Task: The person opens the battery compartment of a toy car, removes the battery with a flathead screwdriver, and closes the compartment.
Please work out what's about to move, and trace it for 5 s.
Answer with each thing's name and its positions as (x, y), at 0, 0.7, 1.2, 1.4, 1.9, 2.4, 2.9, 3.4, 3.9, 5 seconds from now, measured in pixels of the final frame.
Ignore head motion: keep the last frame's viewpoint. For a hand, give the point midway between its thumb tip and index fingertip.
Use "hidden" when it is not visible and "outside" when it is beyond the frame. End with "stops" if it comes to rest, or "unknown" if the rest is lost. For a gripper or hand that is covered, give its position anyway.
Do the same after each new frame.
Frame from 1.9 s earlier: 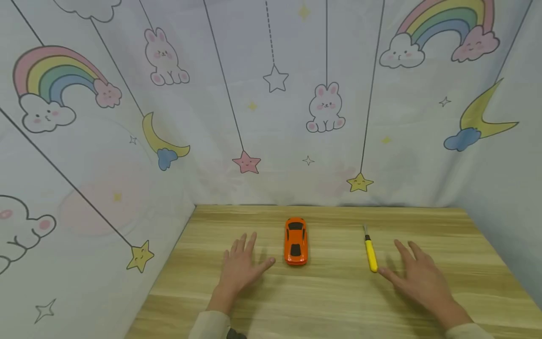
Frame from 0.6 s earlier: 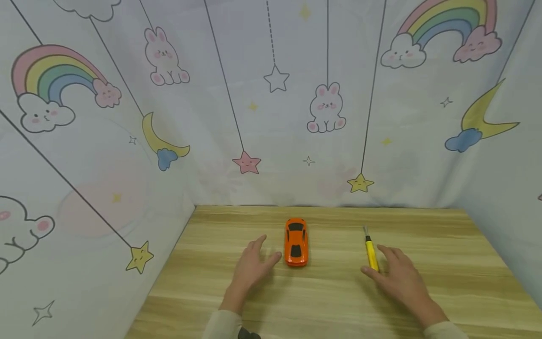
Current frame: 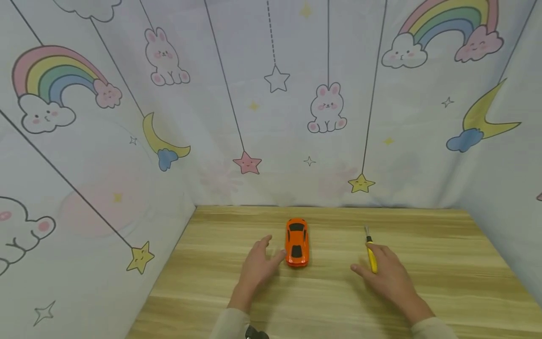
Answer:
left hand: (274, 241) (280, 241) (282, 242) (282, 242) (283, 242) (287, 244) (289, 245) stops
right hand: (352, 251) (344, 252) (333, 253) (328, 253) (322, 253) (315, 255) (308, 257) (304, 257) (300, 255) (299, 255)

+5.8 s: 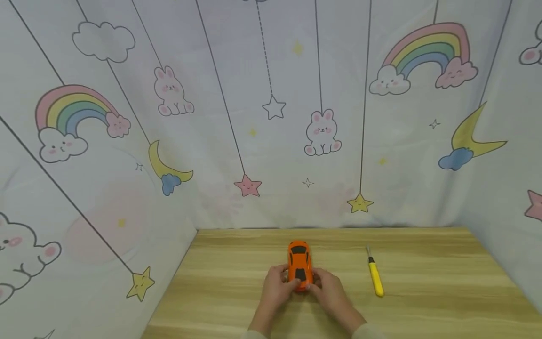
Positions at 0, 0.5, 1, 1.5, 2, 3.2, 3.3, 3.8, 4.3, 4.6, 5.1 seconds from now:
orange toy car: (300, 266) (302, 267) (302, 267) (305, 267) (307, 268) (307, 271) stops
right hand: (302, 275) (302, 275) (299, 276) (301, 273) (305, 275) (312, 275) stops

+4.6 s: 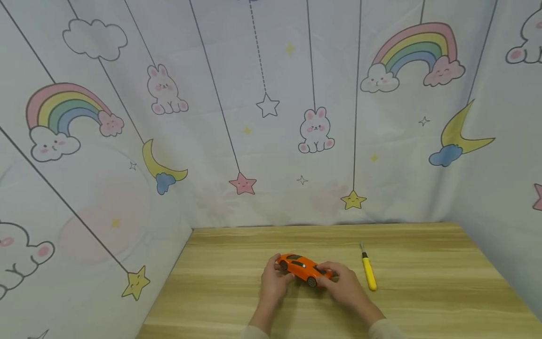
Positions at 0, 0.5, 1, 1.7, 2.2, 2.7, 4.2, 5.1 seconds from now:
right hand: (311, 270) (309, 270) (313, 270) (314, 266) (316, 264) (316, 263) (320, 264) (321, 265)

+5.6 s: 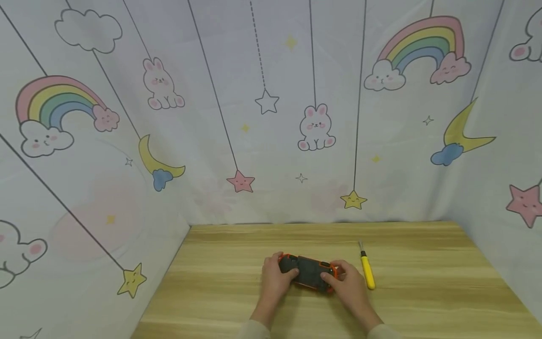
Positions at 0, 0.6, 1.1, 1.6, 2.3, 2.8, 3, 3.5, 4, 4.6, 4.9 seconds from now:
left hand: (286, 258) (286, 259) (290, 259) (291, 259) (290, 259) (290, 259) (291, 258) (295, 258) (300, 260) (299, 262) (300, 265)
right hand: (320, 266) (322, 271) (321, 276) (319, 273) (315, 273) (313, 275) stops

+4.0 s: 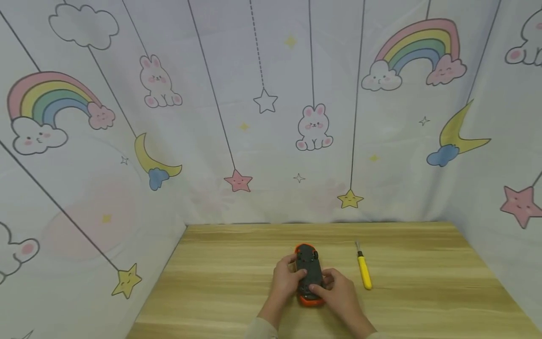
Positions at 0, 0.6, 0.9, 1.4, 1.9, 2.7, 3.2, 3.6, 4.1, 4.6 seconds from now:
left hand: (297, 260) (296, 262) (297, 264) (296, 268) (297, 267) (296, 268) stops
right hand: (310, 277) (309, 277) (310, 277) (310, 277) (310, 268) (307, 264) (306, 264) (305, 264) (305, 261) (306, 259)

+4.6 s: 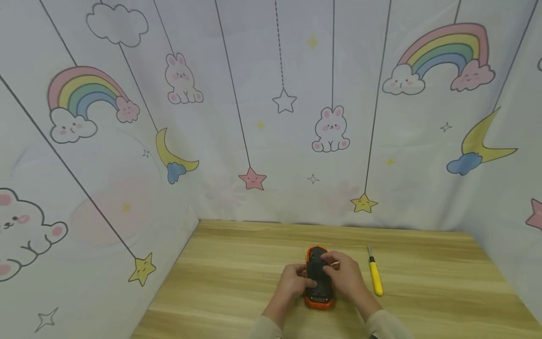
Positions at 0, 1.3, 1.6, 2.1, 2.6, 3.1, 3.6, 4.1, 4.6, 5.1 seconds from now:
black battery cover: (318, 266) (330, 264) (335, 264) (342, 263) (345, 268) stops
right hand: (317, 260) (329, 253) (336, 254) (343, 254) (345, 257) (345, 260) (345, 260) (345, 260) (349, 260) (357, 262)

